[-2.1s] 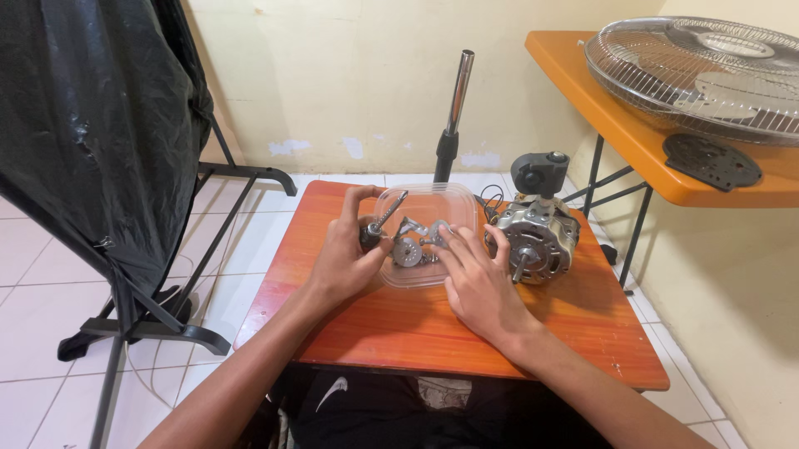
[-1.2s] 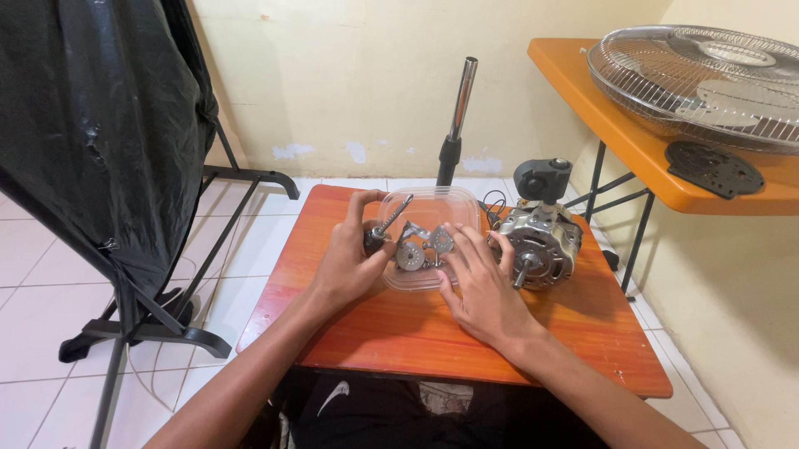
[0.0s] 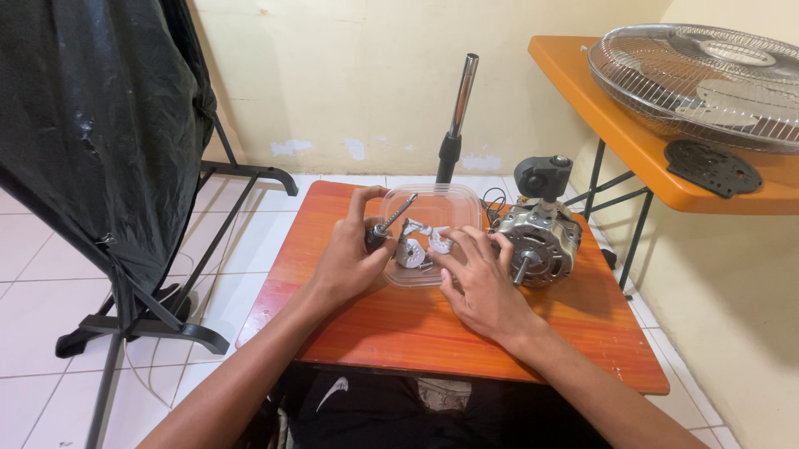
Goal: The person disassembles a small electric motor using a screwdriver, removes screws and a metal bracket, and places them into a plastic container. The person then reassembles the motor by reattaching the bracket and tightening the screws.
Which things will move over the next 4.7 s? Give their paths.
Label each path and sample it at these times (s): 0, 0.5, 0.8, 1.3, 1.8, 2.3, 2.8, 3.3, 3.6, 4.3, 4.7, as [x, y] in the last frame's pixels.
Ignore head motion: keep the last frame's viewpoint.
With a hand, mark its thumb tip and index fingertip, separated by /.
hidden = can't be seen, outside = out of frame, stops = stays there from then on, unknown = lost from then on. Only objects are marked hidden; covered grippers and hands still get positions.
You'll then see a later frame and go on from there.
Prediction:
round perforated metal disc: [411, 253] [411, 253] [411, 253] [411, 253] [410, 244] [414, 253] [414, 253] [414, 253] [414, 253] [410, 249] [406, 237]
small metal bracket: [417, 228] [417, 228] [417, 228] [417, 228] [404, 218] stops
right hand: [445, 275]/[432, 252] [449, 275]/[438, 250] [447, 275]/[448, 254] [450, 275]/[433, 240] [445, 283]/[419, 243] [457, 268]/[437, 243] [446, 273]/[438, 260] [437, 271]/[439, 265] [432, 276]/[433, 267] [437, 255]/[429, 244] [427, 254]/[423, 248]

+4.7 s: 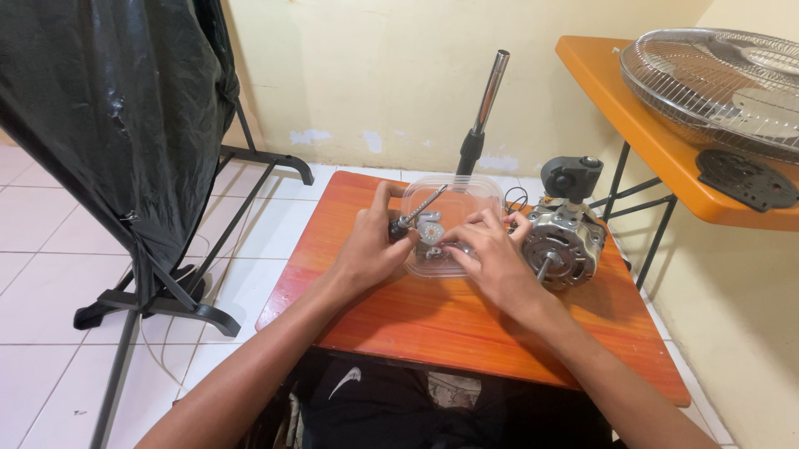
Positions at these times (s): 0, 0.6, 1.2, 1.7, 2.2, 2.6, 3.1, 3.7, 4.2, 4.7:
red and black screwdriver: [399, 224] [400, 224] [395, 219] [377, 207] [537, 216] [565, 210] [566, 209] [531, 222] [519, 229] [522, 230]
clear plastic container: [451, 226] [448, 223] [444, 218] [435, 215] stops
small silver screw: hidden hidden hidden [533, 215] [612, 206] [619, 207] [609, 216] hidden hidden hidden
left hand: [415, 230]/[406, 197] [415, 229]/[402, 196] [408, 220]/[400, 189] [399, 194]/[379, 160] [592, 228]/[590, 198] [612, 215]/[608, 202] [607, 223]/[596, 214] [559, 235]/[545, 227] [544, 243]/[534, 229] [550, 243]/[538, 231]
right hand: [448, 252]/[445, 246] [450, 255]/[446, 249] [448, 241]/[454, 238] [536, 228]/[538, 219] [617, 217]/[611, 210] [626, 216]/[619, 209] [615, 226]/[605, 217] [609, 227]/[600, 228] [611, 251]/[596, 252] [621, 244]/[614, 229]

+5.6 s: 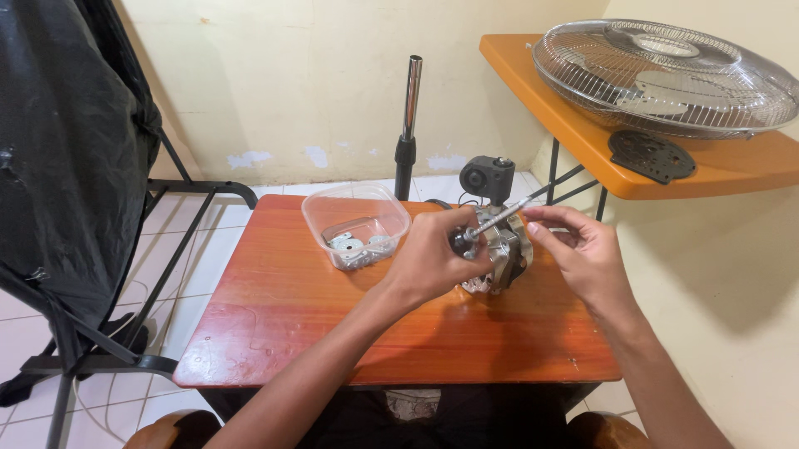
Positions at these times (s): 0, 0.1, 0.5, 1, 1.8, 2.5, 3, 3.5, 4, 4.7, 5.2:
red and black screwdriver: [464, 238] [470, 244] [499, 251] [494, 250] [475, 235] [461, 227] [451, 239] [438, 231] [409, 215] [422, 223] [417, 269]
electric fan motor: [493, 247] [494, 246] [493, 246] [493, 245] [492, 246] [490, 245] [492, 244] [485, 244] [469, 235] stops
left hand: [488, 255]/[472, 245] [490, 256]/[474, 245] [506, 263]/[500, 238] [513, 263]/[499, 245] [499, 249]/[491, 234] [486, 235]/[482, 226] [477, 244]/[468, 239] [465, 234]/[457, 229] [438, 213]/[429, 215] [447, 224]/[439, 222] [431, 292]/[421, 289]
right hand: [532, 229]/[526, 215] [534, 235]/[530, 223] [535, 258]/[527, 237] [524, 258]/[526, 237] [505, 252]/[529, 229] [489, 272]/[522, 211] [525, 281]/[515, 220] [495, 287]/[507, 207] [445, 277]/[495, 213] [474, 279]/[494, 209] [478, 264]/[498, 203]

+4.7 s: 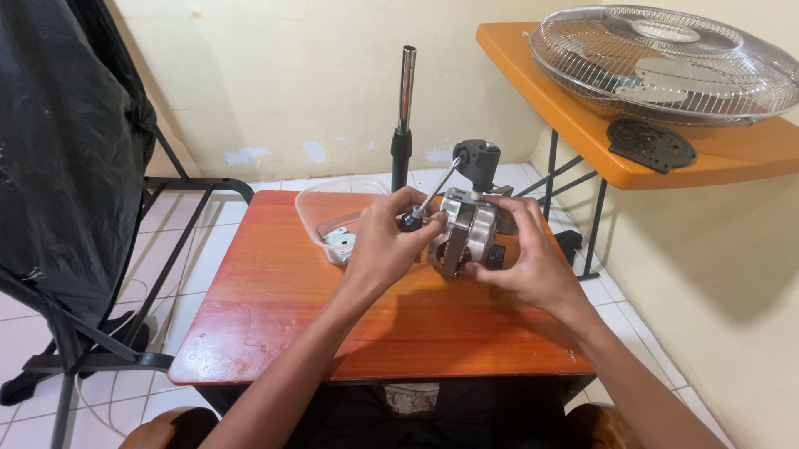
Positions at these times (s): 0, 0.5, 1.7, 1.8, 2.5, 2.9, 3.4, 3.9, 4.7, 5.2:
red and black screwdriver: [413, 218] [410, 265] [397, 287] [387, 283] stops
left hand: [439, 219]/[432, 218] [425, 288]/[415, 285] [432, 287]/[419, 248] [454, 281]/[448, 195] [464, 273]/[465, 194] [455, 293]/[454, 190] [457, 281]/[447, 201] [465, 277]/[457, 196] [460, 257]/[455, 194] [456, 248]/[458, 194]
right hand: [468, 274]/[488, 202] [472, 259]/[492, 197] [474, 257]/[496, 193] [477, 261]/[493, 197] [485, 248]/[499, 197] [483, 274]/[492, 199] [487, 272]/[513, 224] [498, 265]/[489, 237] [497, 229]/[471, 221] [496, 232]/[471, 218]

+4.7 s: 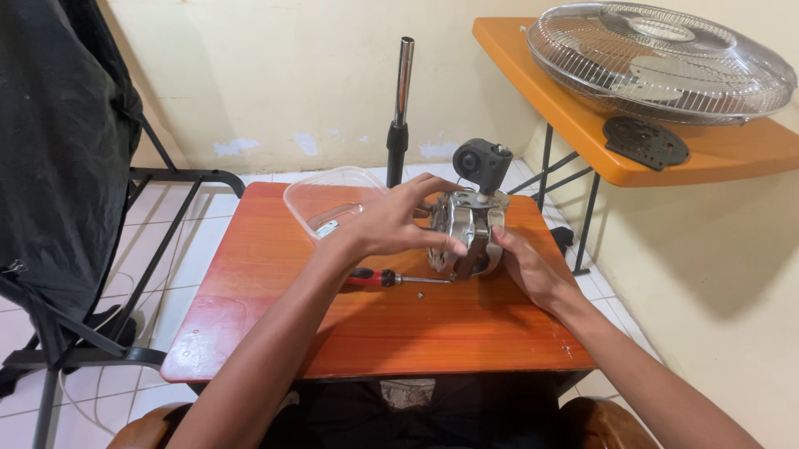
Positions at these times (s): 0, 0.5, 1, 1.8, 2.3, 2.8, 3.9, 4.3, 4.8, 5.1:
red and black screwdriver: [387, 278] [387, 278] [387, 278] [387, 278] [387, 278] [387, 278] [391, 280] [405, 267] [433, 216] [439, 230]
electric fan motor: [468, 232] [467, 238] [468, 236] [467, 235] [467, 235] [467, 235] [468, 241] [469, 241] [469, 249] [465, 250]
left hand: [463, 255]/[457, 191] [459, 246]/[461, 191] [466, 239]/[453, 188] [434, 251]/[435, 234] [426, 263]/[419, 241] [418, 295]/[417, 295] [383, 297]/[388, 276] [398, 277]/[410, 260] [427, 221]/[437, 210] [420, 237]/[440, 219]
right hand: [498, 228]/[471, 219] [498, 231]/[472, 216] [499, 228]/[471, 218] [491, 241]/[504, 204] [491, 242]/[498, 201] [492, 243]/[498, 204] [488, 255]/[492, 205] [488, 257]/[494, 207] [480, 263]/[493, 214] [478, 265]/[491, 217]

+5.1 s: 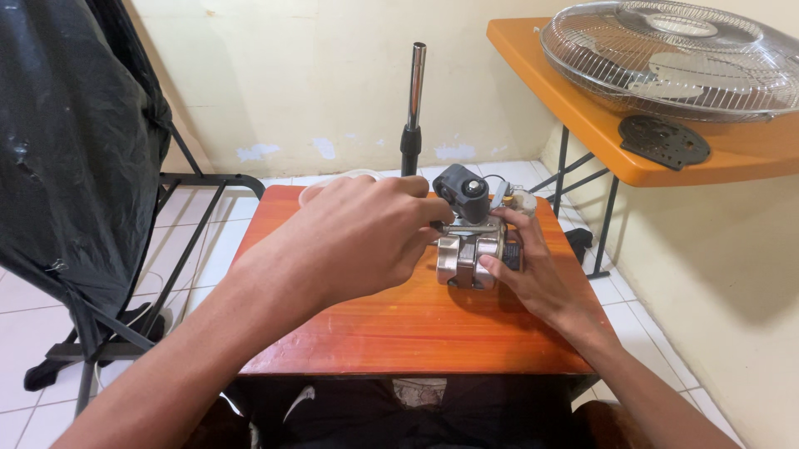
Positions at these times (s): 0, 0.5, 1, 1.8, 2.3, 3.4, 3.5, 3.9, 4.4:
red and black screwdriver: [437, 224] [464, 223] hidden hidden [529, 115] [524, 162] [530, 162] [542, 140] [530, 164]
electric fan motor: [471, 247] [481, 246] [488, 250] [490, 252] [478, 253] stops
left hand: [421, 232]/[442, 215] [441, 255]/[440, 228] [462, 248]/[450, 238] [471, 272]/[483, 231] [529, 174]/[544, 155] [589, 123]/[586, 102] [608, 95]/[602, 89] [601, 40]/[584, 96] [589, 38]/[570, 102]
right hand: [483, 262]/[496, 214] [487, 260]/[494, 215] [484, 263]/[494, 216] [491, 262]/[499, 224] [488, 264]/[501, 213] [491, 262]/[505, 216] [490, 262]/[503, 216] [486, 263]/[511, 206] [482, 256]/[501, 204]

